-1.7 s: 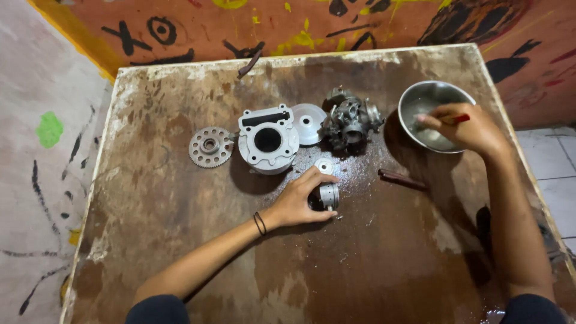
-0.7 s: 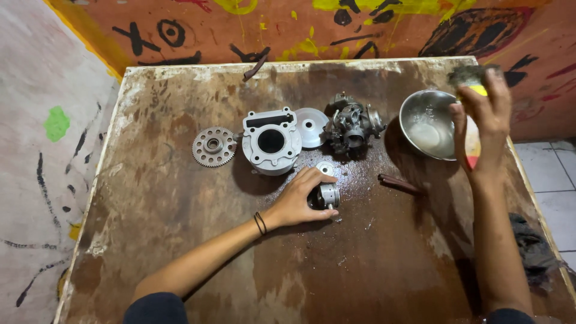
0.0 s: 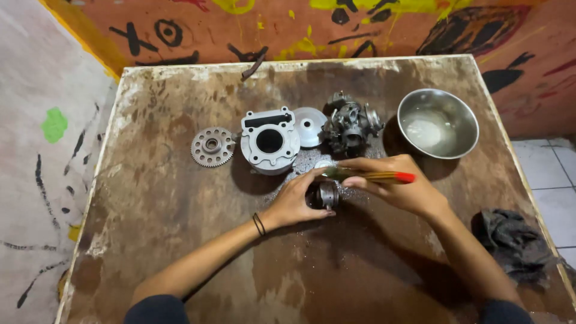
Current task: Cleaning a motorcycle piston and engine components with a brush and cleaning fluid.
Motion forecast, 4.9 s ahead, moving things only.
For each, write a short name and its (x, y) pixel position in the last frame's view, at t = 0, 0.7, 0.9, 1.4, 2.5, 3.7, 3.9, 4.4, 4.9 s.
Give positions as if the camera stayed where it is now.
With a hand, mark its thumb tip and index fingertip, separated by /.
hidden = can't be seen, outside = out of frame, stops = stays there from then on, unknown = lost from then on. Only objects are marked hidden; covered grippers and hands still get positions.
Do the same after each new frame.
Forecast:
silver metal piston: (325, 195) (320, 203) (319, 202) (316, 200) (316, 202) (318, 203) (319, 202) (319, 197) (322, 197)
paintbrush with red-tipped yellow handle: (369, 176) (354, 187) (347, 195) (338, 194) (330, 180) (325, 171) (333, 173) (351, 178) (352, 209)
left hand: (331, 215)/(327, 167) (329, 223)/(334, 172) (330, 217)/(335, 170) (322, 218)/(326, 185) (325, 222)/(324, 172) (324, 220)/(318, 172) (323, 220)/(319, 170) (325, 216)/(326, 181) (319, 217)/(328, 183)
right hand: (346, 186)/(344, 168) (337, 203)/(335, 189) (329, 209)/(330, 196) (319, 203)/(337, 199) (324, 185)/(334, 186) (317, 184)/(326, 184) (318, 192)/(326, 188) (331, 196)/(333, 190) (328, 205)/(332, 194)

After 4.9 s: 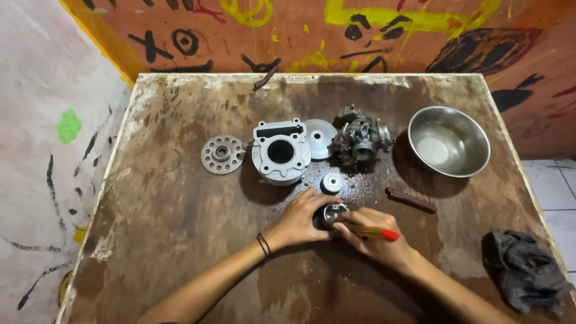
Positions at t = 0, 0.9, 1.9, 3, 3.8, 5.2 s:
paintbrush with red-tipped yellow handle: (363, 230) (367, 245) (378, 231) (373, 244) (366, 254) (364, 241)
right hand: (339, 224)/(343, 214) (342, 233)/(345, 221) (348, 225)/(351, 216) (347, 229)/(354, 223) (343, 236)/(349, 229) (342, 230)/(346, 222)

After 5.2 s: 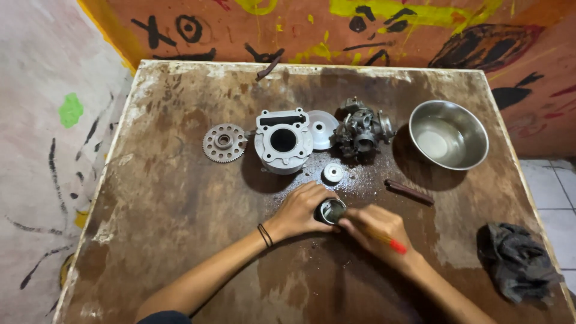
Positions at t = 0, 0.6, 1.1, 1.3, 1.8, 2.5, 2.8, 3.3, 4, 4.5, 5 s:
paintbrush with red-tipped yellow handle: (367, 229) (353, 217) (340, 210) (339, 207) (339, 209) (341, 229) (346, 235) (363, 202) (346, 196) (346, 197) (343, 203)
right hand: (345, 219)/(349, 211) (338, 219)/(343, 211) (336, 208)/(343, 199) (326, 208)/(329, 201) (319, 221)/(329, 215) (321, 217)/(326, 209) (320, 225)/(323, 215) (342, 208)/(337, 197) (343, 210)/(356, 206) (341, 215)/(339, 208) (336, 220)/(338, 209)

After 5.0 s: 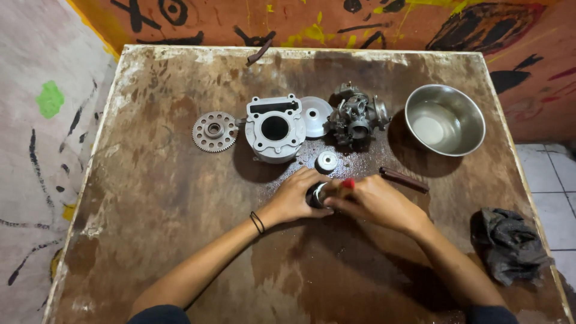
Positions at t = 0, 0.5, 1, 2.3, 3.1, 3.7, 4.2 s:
paintbrush with red-tipped yellow handle: (338, 191) (334, 183) (339, 174) (342, 190) (348, 189) (349, 188) (354, 182)
right hand: (331, 208)/(333, 197) (325, 192)/(333, 184) (329, 193)/(330, 184) (336, 192)/(339, 183) (341, 192)/(339, 182) (340, 194)/(338, 182) (339, 189)/(338, 178)

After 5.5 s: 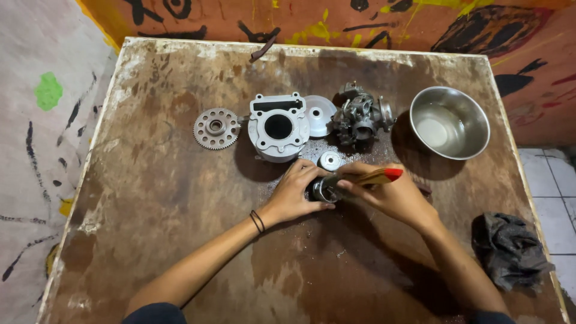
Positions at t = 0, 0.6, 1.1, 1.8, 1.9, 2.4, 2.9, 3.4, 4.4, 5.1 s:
paintbrush with red-tipped yellow handle: (363, 180) (363, 190) (360, 179) (350, 190) (355, 193) (353, 183) (355, 182) (360, 190) (354, 187) (354, 188)
right hand: (343, 183)/(343, 172) (340, 203)/(339, 192) (348, 179)/(352, 170) (340, 187)/(339, 179) (337, 207)/(330, 198) (343, 185)/(339, 176) (338, 195)/(330, 185) (337, 202)/(329, 192) (343, 187)/(340, 176) (337, 204)/(328, 195)

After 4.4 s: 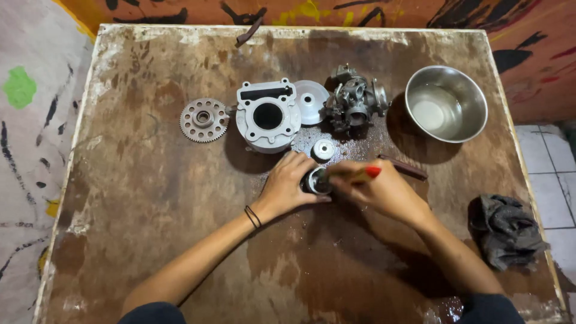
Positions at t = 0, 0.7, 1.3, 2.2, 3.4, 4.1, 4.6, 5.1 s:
right hand: (337, 177)/(334, 166) (332, 196)/(323, 187) (335, 194)/(326, 182) (336, 188)/(326, 178) (339, 184)/(330, 173) (338, 193)/(328, 182) (336, 196)/(326, 188) (335, 185)/(331, 170)

